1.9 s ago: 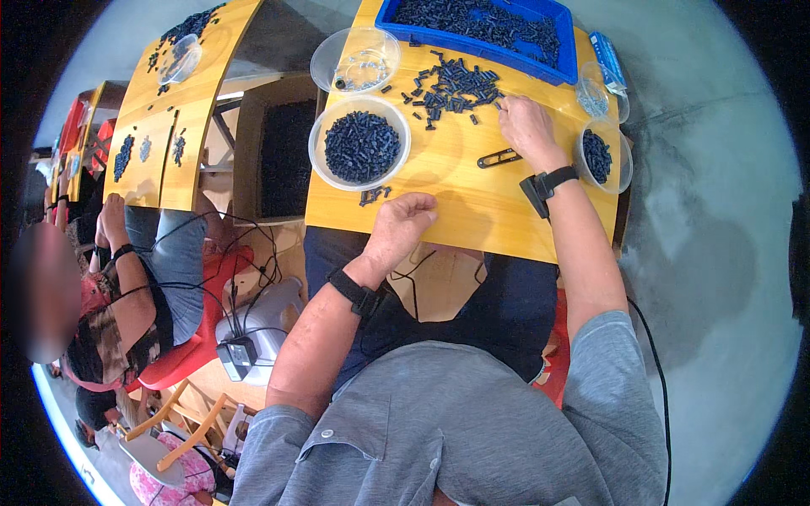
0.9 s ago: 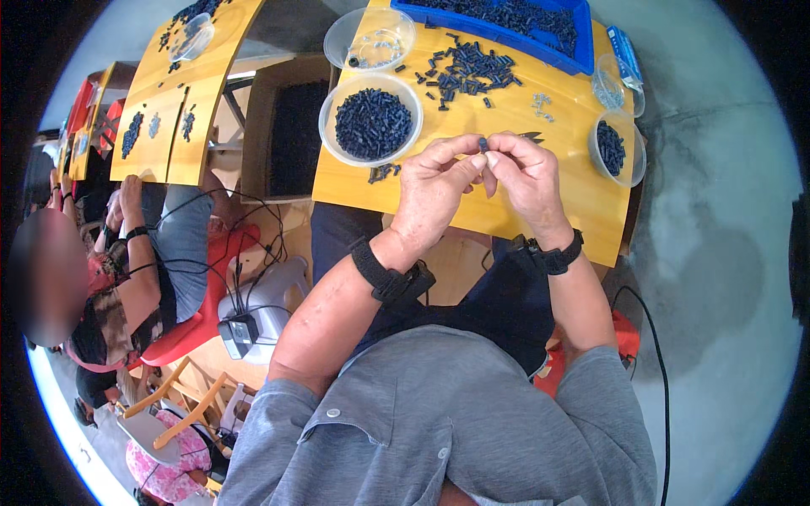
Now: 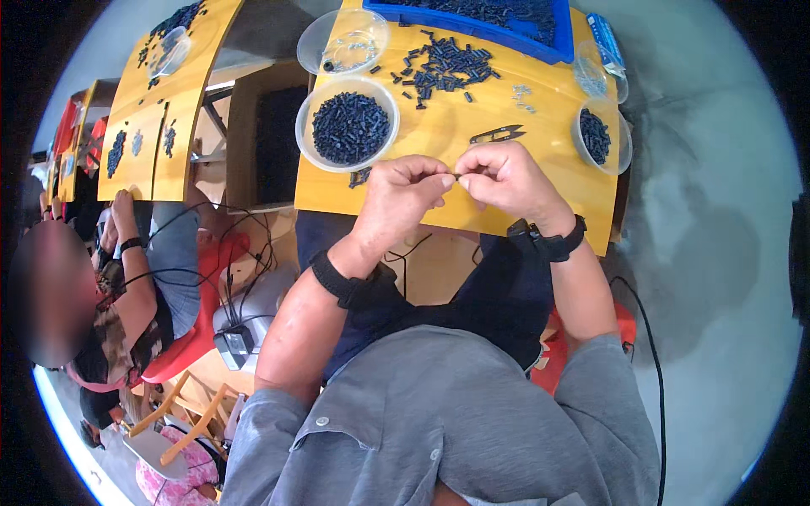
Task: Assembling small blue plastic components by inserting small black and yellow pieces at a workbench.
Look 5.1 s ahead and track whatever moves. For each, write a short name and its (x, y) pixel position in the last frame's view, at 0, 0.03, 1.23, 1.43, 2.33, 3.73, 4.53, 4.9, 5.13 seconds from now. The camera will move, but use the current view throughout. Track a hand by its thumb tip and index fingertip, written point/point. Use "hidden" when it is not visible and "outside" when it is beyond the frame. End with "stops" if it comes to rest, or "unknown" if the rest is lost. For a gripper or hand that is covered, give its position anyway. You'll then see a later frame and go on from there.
small dark blue plastic housing: (454, 175) (454, 174) (433, 189) (428, 185) (425, 185) (445, 177) (452, 218) stops
tiny silver metal clip: hidden hidden hidden hidden hidden (472, 140) (460, 222) (458, 227) (456, 228)
left hand: (451, 179)/(451, 180) (450, 178)/(450, 182) (434, 198)/(435, 199) (430, 192)/(431, 192) (426, 191)/(426, 187) (442, 188)/(447, 177) (451, 225)/(456, 212) (450, 229)/(455, 216) (453, 229)/(456, 219)
right hand: (465, 180)/(461, 182) (465, 180)/(460, 182) (532, 109)/(532, 109) (518, 108)/(515, 105) (487, 96)/(486, 94) (481, 139)/(479, 145) (473, 219)/(468, 226) (469, 223)/(467, 230) (468, 227)/(466, 223)

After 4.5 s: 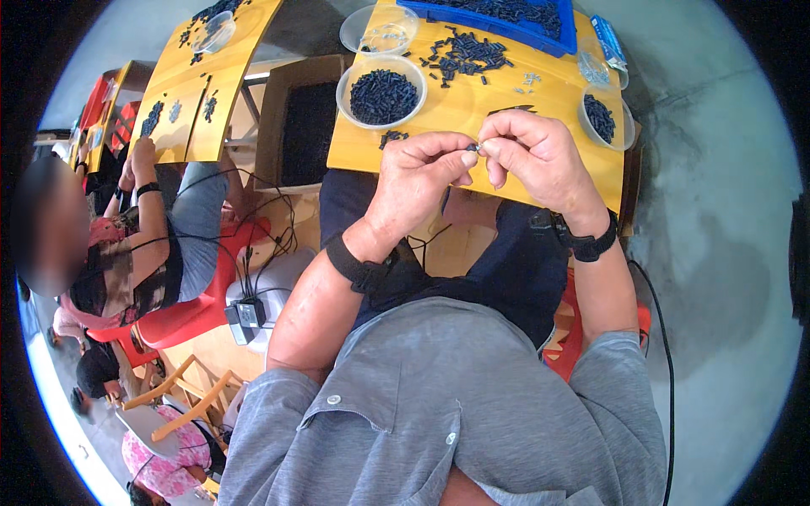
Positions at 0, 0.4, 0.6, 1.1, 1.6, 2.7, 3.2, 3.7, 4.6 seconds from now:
small dark blue plastic housing: (472, 148) (472, 153) (473, 157) (479, 144) (474, 153) (458, 157) (452, 149) (466, 132) (466, 143)
small black plastic insert: hidden hidden hidden hidden hidden (447, 87) (457, 91) (490, 109) (473, 134)
left hand: (471, 155)/(476, 148) (470, 161)/(475, 153) (473, 165)/(476, 159) (476, 156)/(481, 150) (473, 161)/(479, 155) (457, 163)/(460, 160) (451, 157)/(453, 153) (462, 140)/(467, 133) (463, 154)/(469, 143)
right hand: (490, 144)/(487, 152) (487, 147)/(486, 155) (486, 153)/(485, 152) (493, 148)/(489, 145) (489, 155)/(487, 152) (455, 91)/(456, 93) (463, 93)/(463, 94) (498, 98)/(493, 96) (483, 133)/(476, 127)

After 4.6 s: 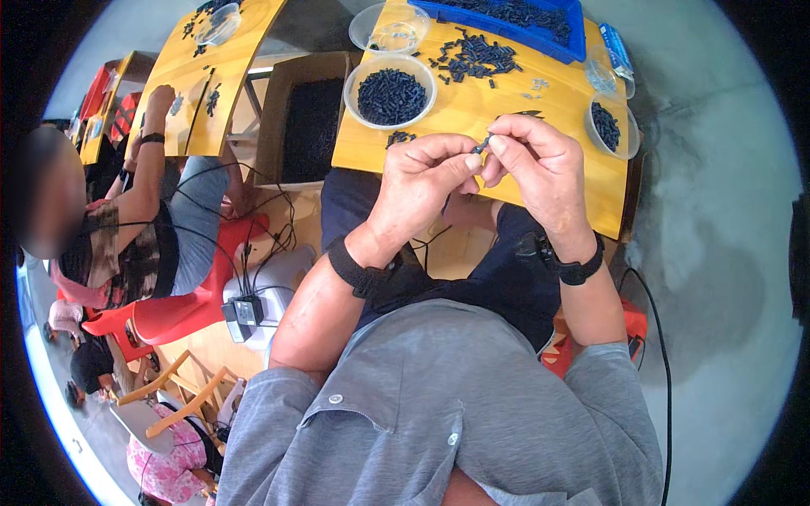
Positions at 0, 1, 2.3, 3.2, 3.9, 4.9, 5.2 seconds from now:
small dark blue plastic housing: (478, 149) (473, 140) (471, 136) (474, 142) (478, 142) (482, 145) (487, 134)
left hand: (475, 160)/(481, 149) (473, 151)/(478, 144) (469, 144)/(474, 137) (469, 149)/(477, 148) (477, 150)/(483, 152) (477, 154)/(484, 151) (480, 147)/(485, 140)
right hand: (497, 140)/(489, 134) (486, 131)/(484, 132) (493, 124)/(486, 128) (481, 123)/(479, 134) (486, 128)/(478, 137) (492, 130)/(480, 137) (506, 112)/(491, 137)

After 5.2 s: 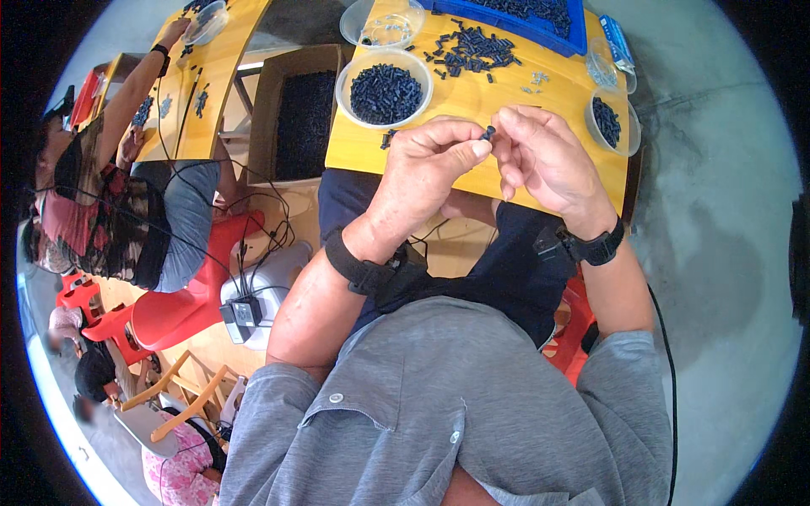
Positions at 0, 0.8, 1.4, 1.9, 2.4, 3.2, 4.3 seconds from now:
small dark blue plastic housing: (487, 134) (494, 144) (588, 114) (626, 105) hidden hidden hidden
small dark blue plastic housing: (490, 77) (490, 77) (490, 77) (490, 77) (490, 77) (486, 85) (455, 149)
left hand: (480, 148)/(485, 139) (493, 150)/(506, 148) (478, 174)/(487, 170) (467, 170)/(464, 162) (453, 152)/(454, 155) (460, 146)/(460, 142) (457, 156)/(459, 158)
right hand: (508, 111)/(492, 138) (495, 117)/(498, 166) (485, 149)/(483, 178) (624, 108)/(621, 124) (506, 75)/(506, 76) (490, 90)/(485, 90) (539, 95)/(538, 90)

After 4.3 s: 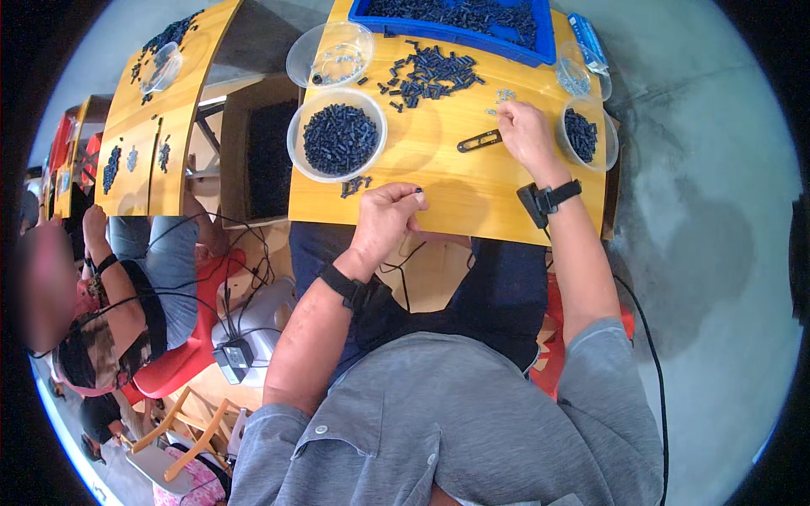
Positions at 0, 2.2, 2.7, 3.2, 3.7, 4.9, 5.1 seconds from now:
small dark blue plastic housing: (418, 191) (435, 216) (432, 214) (435, 200) hidden (428, 198) (426, 196)
tiny silver metal clip: (492, 113) (439, 220) (433, 221) (437, 204) hidden hidden hidden
left hand: (420, 197)/(423, 198) (433, 227)/(438, 217) (432, 225)/(435, 218) (433, 210)/(439, 205) (433, 214)/(440, 214) (425, 205)/(429, 203) (424, 203)/(428, 200)
right hand: (506, 116)/(505, 110) (450, 218)/(443, 221) (445, 217)/(437, 217) (450, 210)/(445, 207) (448, 224)/(441, 220) (411, 113)/(415, 113) (415, 118)/(416, 116)

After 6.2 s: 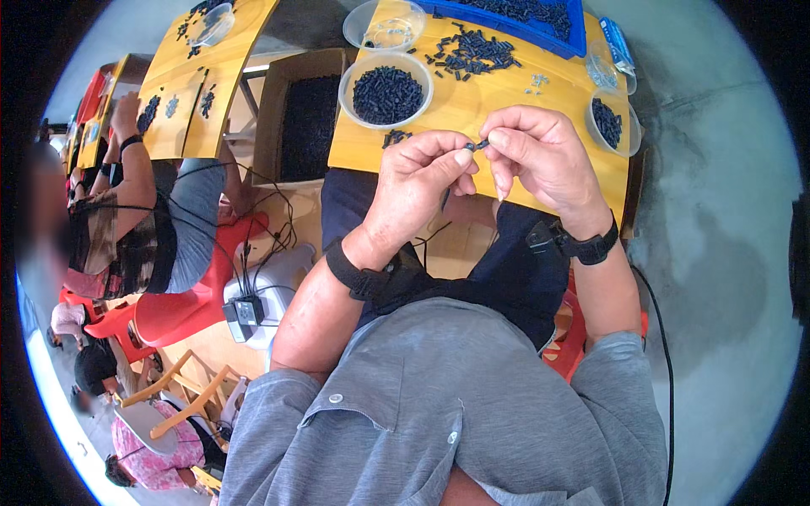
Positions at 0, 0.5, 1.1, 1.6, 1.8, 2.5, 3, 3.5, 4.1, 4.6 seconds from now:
small dark blue plastic housing: (471, 147) (471, 149) (472, 143) (473, 145) (475, 145) (473, 145) (490, 140) (499, 153) hidden hidden
small black plastic insert: (482, 144) (478, 145) (480, 133) (477, 139) (478, 141) (474, 141) (492, 133) (503, 147) hidden hidden
left hand: (463, 154)/(473, 150) (465, 158)/(473, 153) (466, 151)/(474, 145) (467, 154)/(474, 148) (470, 153)/(477, 147) (472, 152)/(478, 151) (485, 148)/(492, 140) (494, 165)/(504, 159) (480, 163)/(496, 148) (473, 166)/(475, 154)
right hand: (500, 132)/(483, 136) (489, 132)/(478, 140) (494, 128)/(480, 127) (492, 133)/(479, 137) (489, 131)/(479, 137) (483, 132)/(474, 141) (518, 97)/(498, 149) (509, 119)/(469, 168) (479, 136)/(445, 152) (568, 111)/(565, 137)

